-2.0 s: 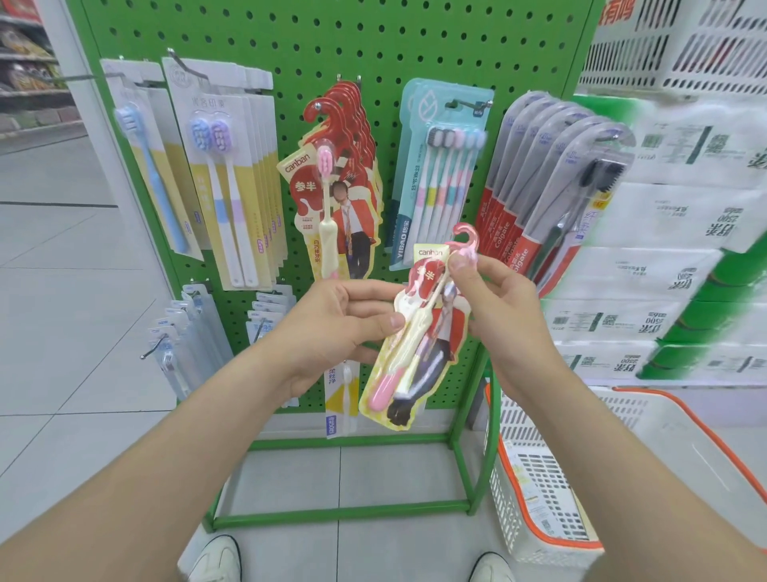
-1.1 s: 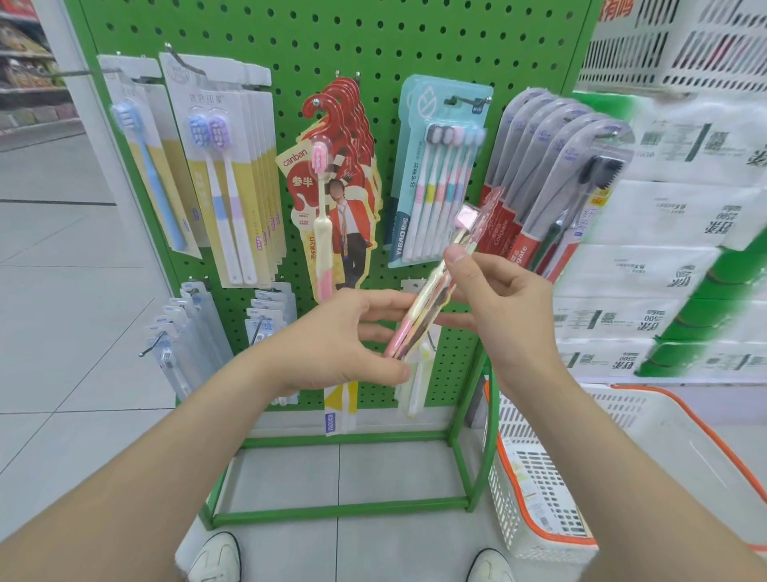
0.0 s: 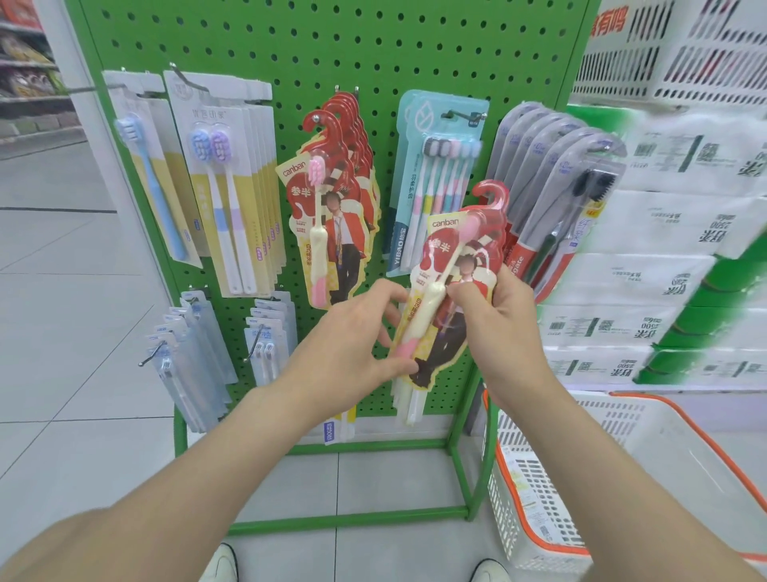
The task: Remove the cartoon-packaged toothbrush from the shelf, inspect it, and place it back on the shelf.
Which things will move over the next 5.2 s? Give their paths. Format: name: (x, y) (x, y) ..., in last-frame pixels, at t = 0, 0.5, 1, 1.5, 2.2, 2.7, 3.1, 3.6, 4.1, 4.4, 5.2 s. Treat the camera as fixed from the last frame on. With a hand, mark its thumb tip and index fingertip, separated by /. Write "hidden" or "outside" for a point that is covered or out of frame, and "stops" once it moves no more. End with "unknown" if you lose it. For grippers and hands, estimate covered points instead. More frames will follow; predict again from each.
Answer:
red cartoon-packaged pink toothbrush: (447, 292) (425, 271) (376, 198) (357, 193) hidden hidden hidden hidden hidden hidden hidden
red cartoon-packaged pink toothbrush: hidden hidden hidden hidden (360, 196) (411, 242) (424, 319) (399, 348) (378, 363) (382, 358) (411, 328)
left hand: (423, 364)/(410, 303) (360, 249)/(318, 199) (352, 186)/(306, 140) (357, 185)/(309, 133) (358, 205)/(312, 146) (376, 228)/(295, 156) (371, 256)/(342, 209) (399, 265)/(386, 309) (400, 307)/(405, 311) (402, 309)/(417, 306) (436, 372)/(425, 297)
right hand: (456, 291)/(452, 284) (446, 254)/(449, 236) (395, 188)/(395, 153) (350, 228)/(335, 217) (364, 199)/(359, 195) (429, 247)/(434, 245) (447, 279)/(455, 295) (445, 281)/(432, 288) (445, 271)/(426, 286) (450, 283)/(432, 288) (472, 278)/(451, 285)

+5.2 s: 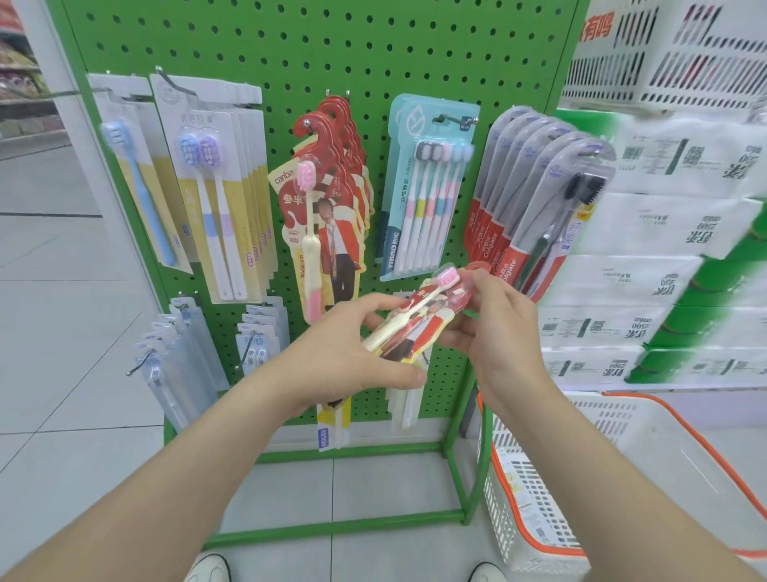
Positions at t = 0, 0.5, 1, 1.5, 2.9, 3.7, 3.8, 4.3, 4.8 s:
red cartoon-packaged pink toothbrush: (405, 332) (419, 317) (431, 299) (423, 281) (375, 365) (359, 376) (359, 375) (391, 354) (408, 329)
left hand: (431, 377)/(419, 301) (416, 369)/(400, 333) (406, 347)/(410, 335) (407, 335)/(418, 321) (381, 293)/(396, 328) (392, 292)/(383, 347) (391, 293)/(384, 346) (433, 356)/(414, 300) (433, 312)/(444, 299)
right hand: (466, 281)/(445, 289) (473, 258)/(454, 271) (453, 258)/(457, 258) (420, 304)/(435, 274) (412, 323)/(403, 337) (441, 290)/(425, 313) (441, 291)/(425, 314) (478, 275)/(451, 301) (457, 267)/(438, 281)

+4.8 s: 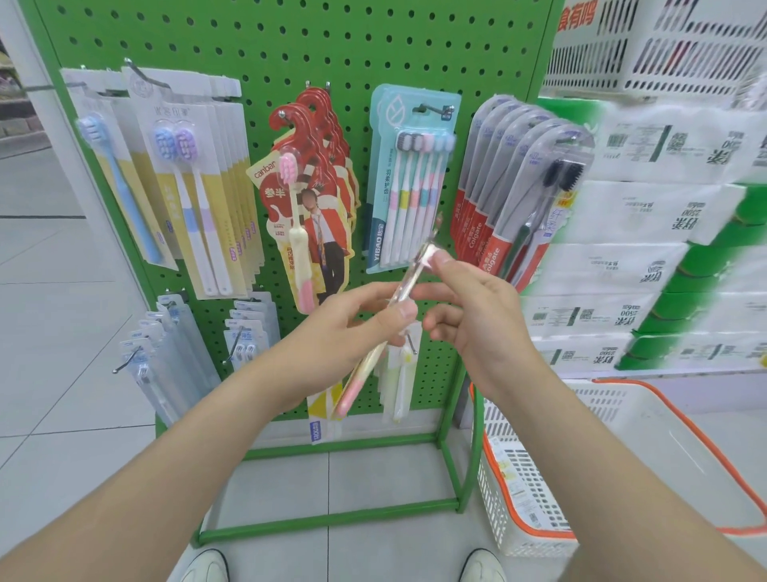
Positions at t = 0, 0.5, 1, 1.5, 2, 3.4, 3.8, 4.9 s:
red cartoon-packaged pink toothbrush: (389, 318) (392, 309) (386, 321) (401, 324) (402, 311) (397, 335) (395, 342) (402, 285)
left hand: (413, 300)/(425, 288) (387, 284)/(404, 313) (369, 289)/(391, 294) (391, 312)/(391, 316) (388, 308)/(394, 308) (383, 332)/(390, 313) (429, 363)/(396, 302) (401, 286)/(372, 269)
right hand: (437, 255)/(419, 270) (432, 272)/(426, 275) (414, 279)/(411, 291) (432, 273)/(427, 306) (428, 293)/(426, 304) (423, 296)/(419, 291) (396, 301)/(407, 294) (424, 275)/(426, 251)

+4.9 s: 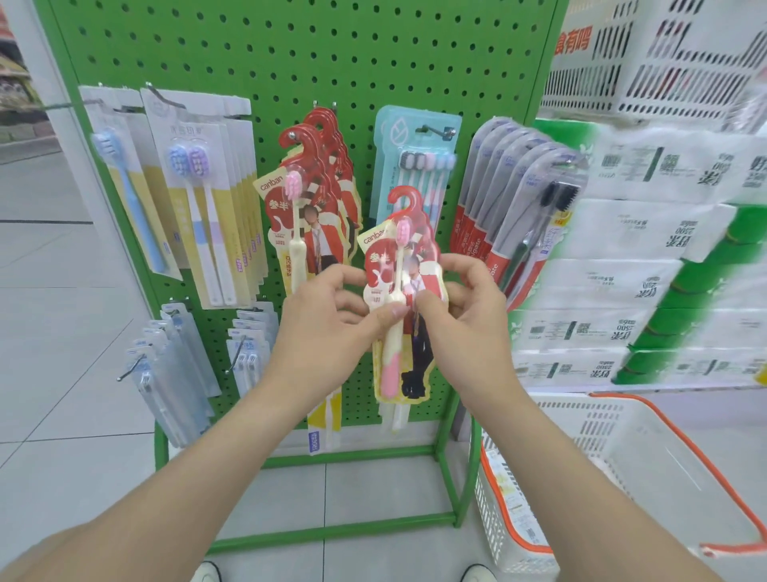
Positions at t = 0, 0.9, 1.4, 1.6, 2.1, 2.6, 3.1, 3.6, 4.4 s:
red cartoon-packaged pink toothbrush: (404, 300) (361, 182) (341, 200) hidden hidden hidden hidden hidden hidden
red cartoon-packaged pink toothbrush: hidden hidden hidden hidden (340, 202) (357, 213) (408, 290) (388, 346) (370, 321)
left hand: (403, 301)/(376, 284) (345, 179)/(281, 98) (345, 183)/(294, 120) (336, 191)/(294, 127) (335, 198)/(290, 130) (348, 213)/(271, 127) (362, 251)/(340, 208) (365, 276)/(358, 264) (357, 263)/(370, 264)
right hand: (425, 291)/(427, 268) (395, 189)/(389, 143) (353, 231)/(333, 201) (354, 244)/(320, 238) (338, 201)/(344, 179) (373, 208)/(375, 205) (437, 266)/(441, 251) (427, 295)/(421, 289) (407, 231)/(386, 271)

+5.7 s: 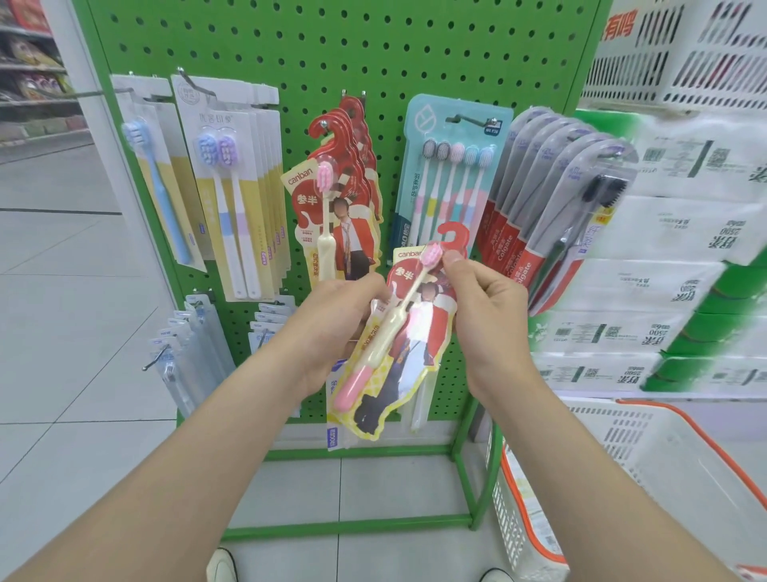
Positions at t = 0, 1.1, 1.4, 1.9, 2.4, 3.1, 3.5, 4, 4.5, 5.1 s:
red cartoon-packaged pink toothbrush: (401, 336) (414, 324) (418, 311) (424, 295) (434, 280) (412, 310) (396, 325) (389, 328) (416, 328) (425, 331)
left hand: (397, 291)/(382, 303) (440, 352)/(424, 305) (426, 312)/(429, 284) (410, 313)/(420, 304) (412, 386)/(424, 307) (401, 273)/(405, 291) (391, 271)/(409, 293) (401, 279)/(389, 283) (459, 333)/(425, 272) (408, 312)/(434, 274)
right hand: (451, 249)/(437, 294) (448, 252)/(428, 268) (441, 270)/(438, 259) (449, 271)/(463, 260) (465, 258)/(479, 255) (432, 289)/(427, 272) (409, 307)/(414, 292) (446, 270)/(440, 294) (453, 261)/(448, 289) (435, 276)/(460, 268)

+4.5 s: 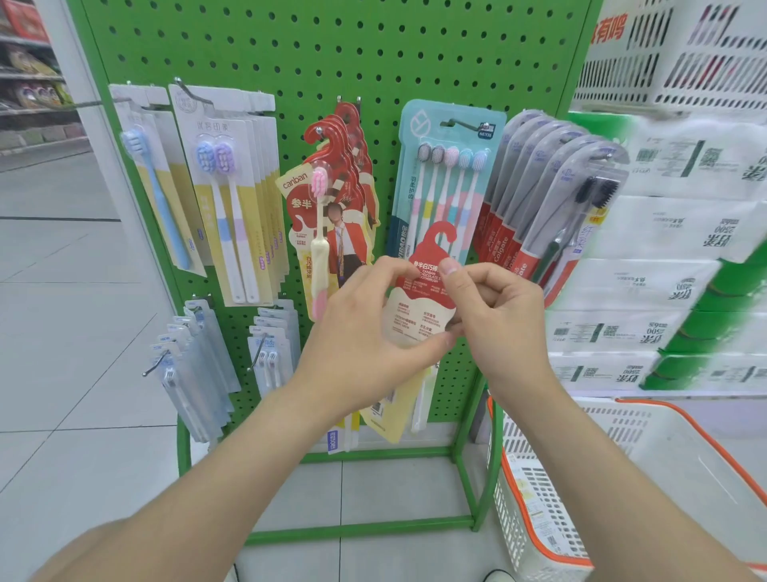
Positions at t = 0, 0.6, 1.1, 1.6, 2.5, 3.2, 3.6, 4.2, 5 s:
red cartoon-packaged pink toothbrush: (413, 330) (422, 333) (422, 336) (430, 331) (417, 356) (422, 337) (419, 304) (406, 205) (359, 197)
left hand: (456, 334)/(421, 274) (405, 315)/(430, 276) (406, 305)/(416, 304) (414, 297)/(433, 304) (423, 319)/(435, 335) (459, 353)/(426, 309) (450, 334)/(415, 284) (356, 182)/(308, 121) (373, 176)/(325, 114)
right hand: (449, 263)/(444, 291) (431, 278)/(456, 270) (440, 267)/(469, 247) (446, 301)/(430, 300) (449, 266)/(443, 250) (427, 300)/(435, 250) (429, 290)/(403, 286) (415, 181)/(420, 167) (370, 199)/(343, 177)

